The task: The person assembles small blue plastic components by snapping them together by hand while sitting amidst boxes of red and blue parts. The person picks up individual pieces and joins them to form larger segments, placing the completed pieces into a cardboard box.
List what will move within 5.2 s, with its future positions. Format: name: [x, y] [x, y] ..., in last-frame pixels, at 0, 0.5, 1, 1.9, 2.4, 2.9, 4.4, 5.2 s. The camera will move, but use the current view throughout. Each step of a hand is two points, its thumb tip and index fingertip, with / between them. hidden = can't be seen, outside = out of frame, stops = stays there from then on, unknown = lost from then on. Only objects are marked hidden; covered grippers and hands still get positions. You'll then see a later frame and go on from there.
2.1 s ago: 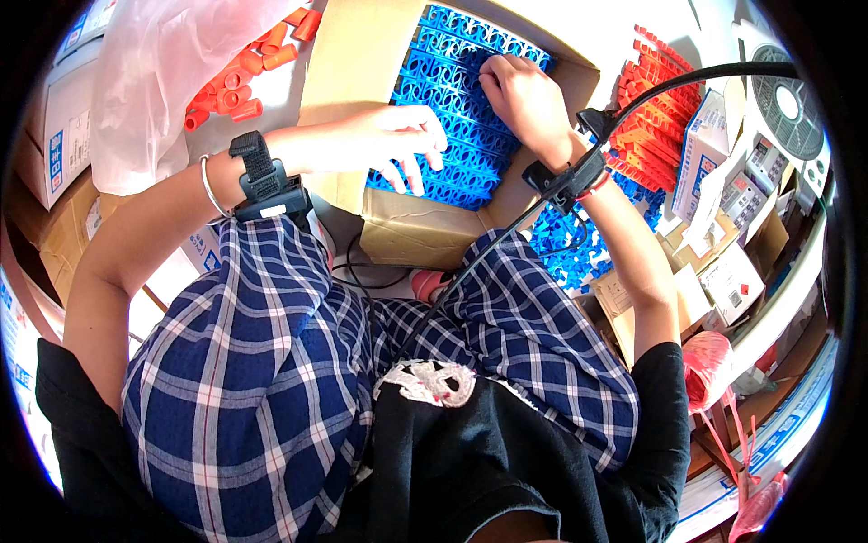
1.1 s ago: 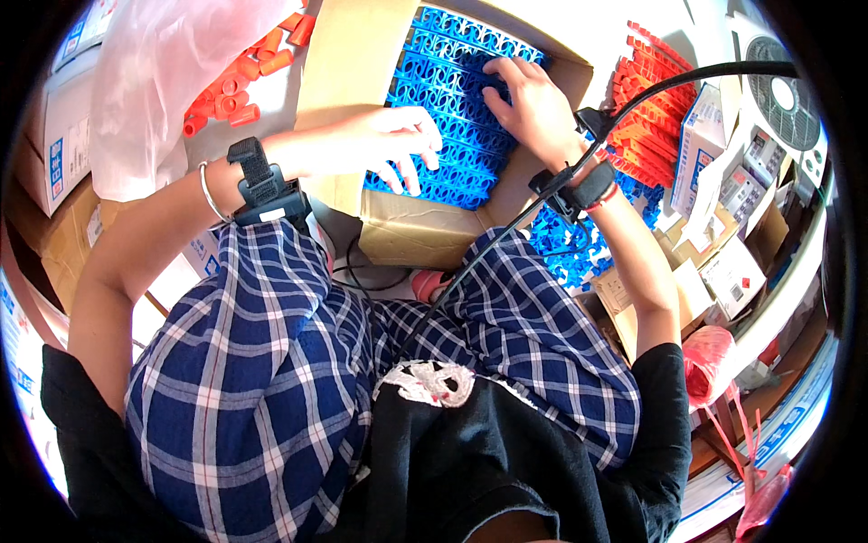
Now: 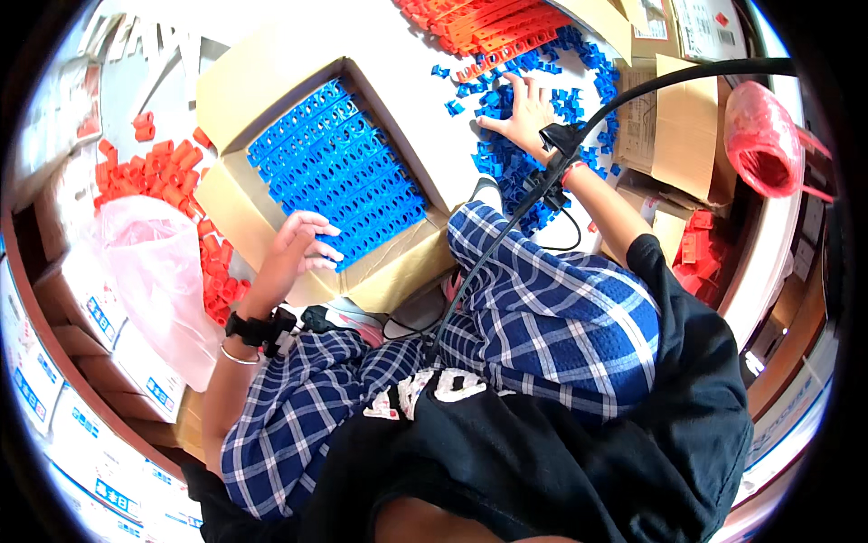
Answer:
handful of small blue plastic clips: [499, 103] [486, 115] [487, 109] [488, 115] [466, 87] [329, 216] [349, 197] [349, 201]
right hand: [480, 120]/[507, 73] [473, 130]/[486, 95] [478, 123]/[486, 90] [493, 124]/[484, 102] [461, 88]/[458, 71] [343, 217]/[327, 208] [362, 165]/[330, 162] [349, 170]/[326, 149]

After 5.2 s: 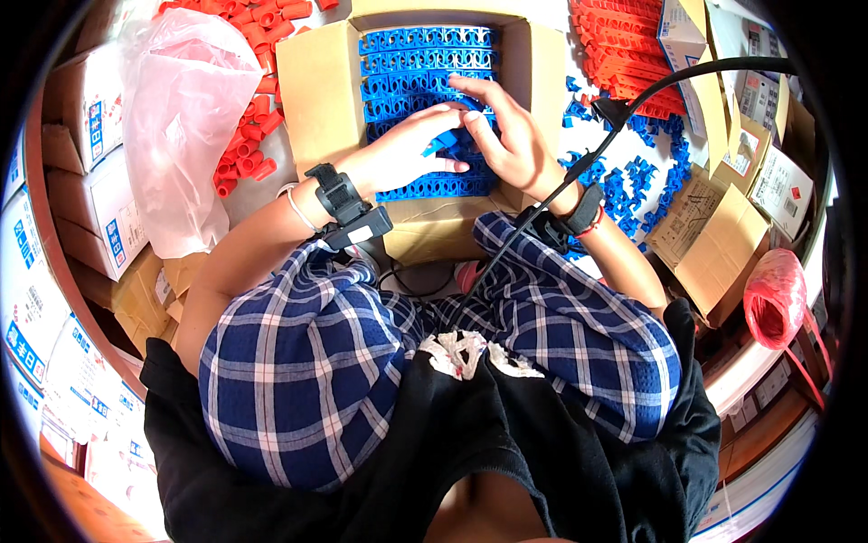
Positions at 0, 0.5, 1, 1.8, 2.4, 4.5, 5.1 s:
handful of small blue plastic clips: [442, 140] [446, 137] [436, 127] [427, 133] stops
small blue plastic clip: hidden [481, 140] [478, 102] hidden hidden hidden hidden
left hand: [460, 111]/[475, 114] [476, 142]/[475, 143] [468, 130]/[468, 128] [456, 138]/[459, 136] stops
right hand: [470, 113]/[459, 81] [471, 118]/[478, 126] [479, 105]/[473, 98] [458, 67]/[451, 59] [459, 68]/[453, 62] [448, 71]/[449, 68] [447, 73]/[449, 69]

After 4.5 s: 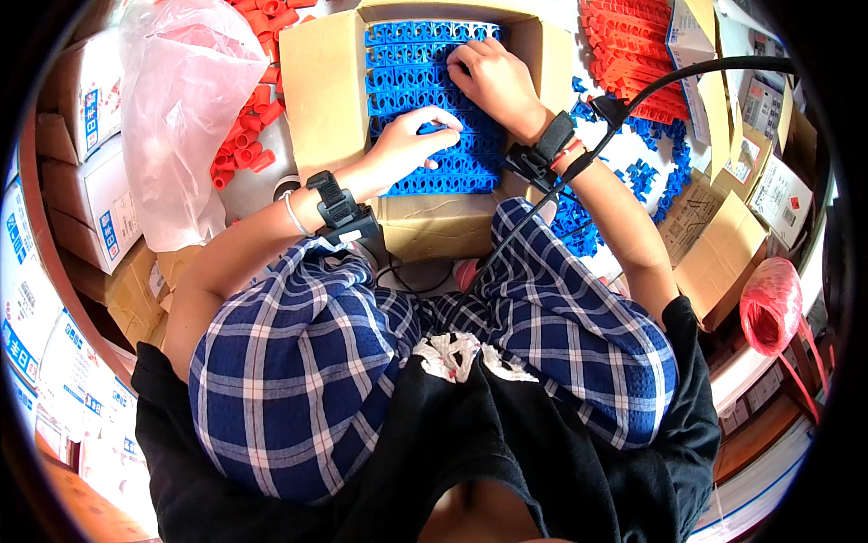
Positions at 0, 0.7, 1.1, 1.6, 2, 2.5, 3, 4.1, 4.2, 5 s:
left hand: [458, 135]/[461, 133] [458, 135]/[460, 132] [457, 135]/[459, 133] [457, 135]/[459, 134] [456, 135]/[459, 134] [456, 135]/[458, 133] [456, 134]/[459, 133] [457, 134]/[457, 133] [456, 133]/[457, 132] [433, 96]/[449, 104]
right hand: [456, 67]/[457, 63] [455, 68]/[457, 65] [456, 67]/[458, 65] [455, 68]/[457, 65] [455, 67]/[461, 66] [455, 66]/[458, 66] [454, 67]/[460, 64] [466, 72]/[460, 62] [466, 71]/[460, 62] [454, 132]/[447, 106]

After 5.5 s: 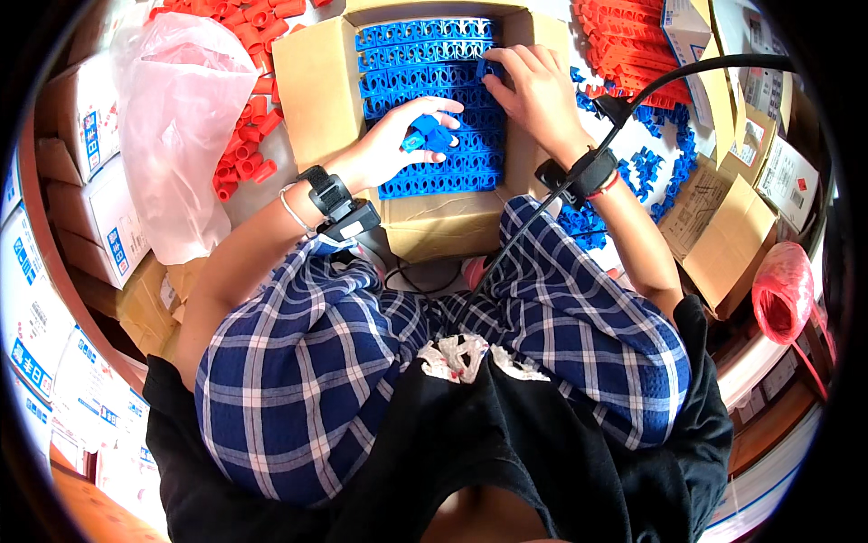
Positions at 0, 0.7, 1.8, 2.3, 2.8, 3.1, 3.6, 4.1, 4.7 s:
handful of small blue plastic clips: [427, 134] [427, 134] hidden hidden [428, 133] [429, 133] [427, 131] [429, 126] [433, 117]
right hand: [488, 79]/[488, 61] [482, 75]/[482, 56] [488, 64]/[495, 62] [487, 65]/[495, 65] [487, 65]/[493, 65] [480, 76]/[484, 69] [447, 147]/[449, 120] [457, 150]/[464, 120] [448, 154]/[467, 124]

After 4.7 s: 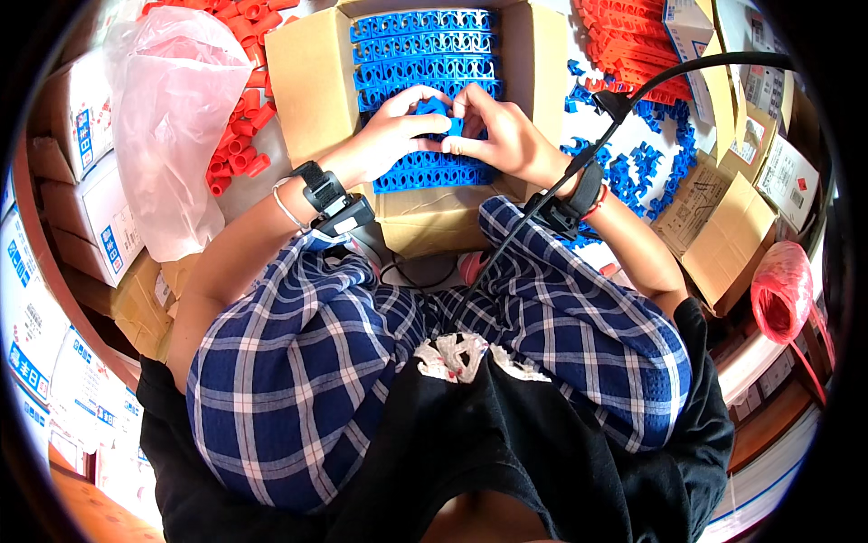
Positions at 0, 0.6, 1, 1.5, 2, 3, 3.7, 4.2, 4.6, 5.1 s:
small blue plastic clip: [454, 126] [456, 119] [455, 119] [450, 121] [450, 125] [457, 133] [516, 46] [497, 41] hidden hidden
left hand: [446, 116]/[451, 104] [442, 122]/[447, 104] [443, 123]/[448, 106] [442, 126]/[448, 104] [441, 133]/[448, 109] [444, 145]/[452, 121] stops
right hand: [445, 147]/[465, 117] [448, 132]/[456, 106] [448, 136]/[456, 112] [447, 136]/[453, 110] [451, 138]/[453, 118] [462, 137]/[460, 121] [514, 52]/[501, 35] [511, 44]/[493, 21] [504, 54]/[488, 36] [500, 54]/[490, 46]

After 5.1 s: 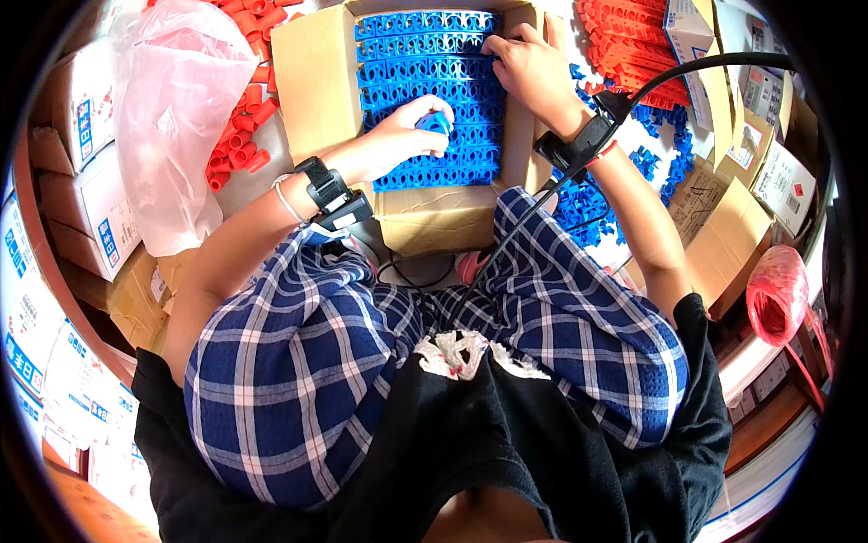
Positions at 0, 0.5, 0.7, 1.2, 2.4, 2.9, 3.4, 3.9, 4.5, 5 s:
handful of small blue plastic clips: [434, 124] [434, 124] [433, 124] [433, 123] [421, 99] [436, 105] stops
small blue plastic clip: hidden hidden hidden hidden [436, 37] [378, 56] [375, 50] [379, 44] stops
left hand: [445, 145]/[453, 126] [447, 145]/[453, 126] [447, 144]/[454, 126] [444, 146]/[453, 126] [433, 109]/[437, 96] [447, 116]/[451, 99] stops
right hand: [503, 56]/[492, 48] [504, 62]/[505, 53] [504, 60]/[502, 53] [502, 57]/[497, 47] [443, 47]/[442, 34] [382, 59]/[376, 50] [383, 52]/[377, 43] [386, 49]/[383, 31] [385, 55]/[389, 34] [382, 57]/[388, 37]

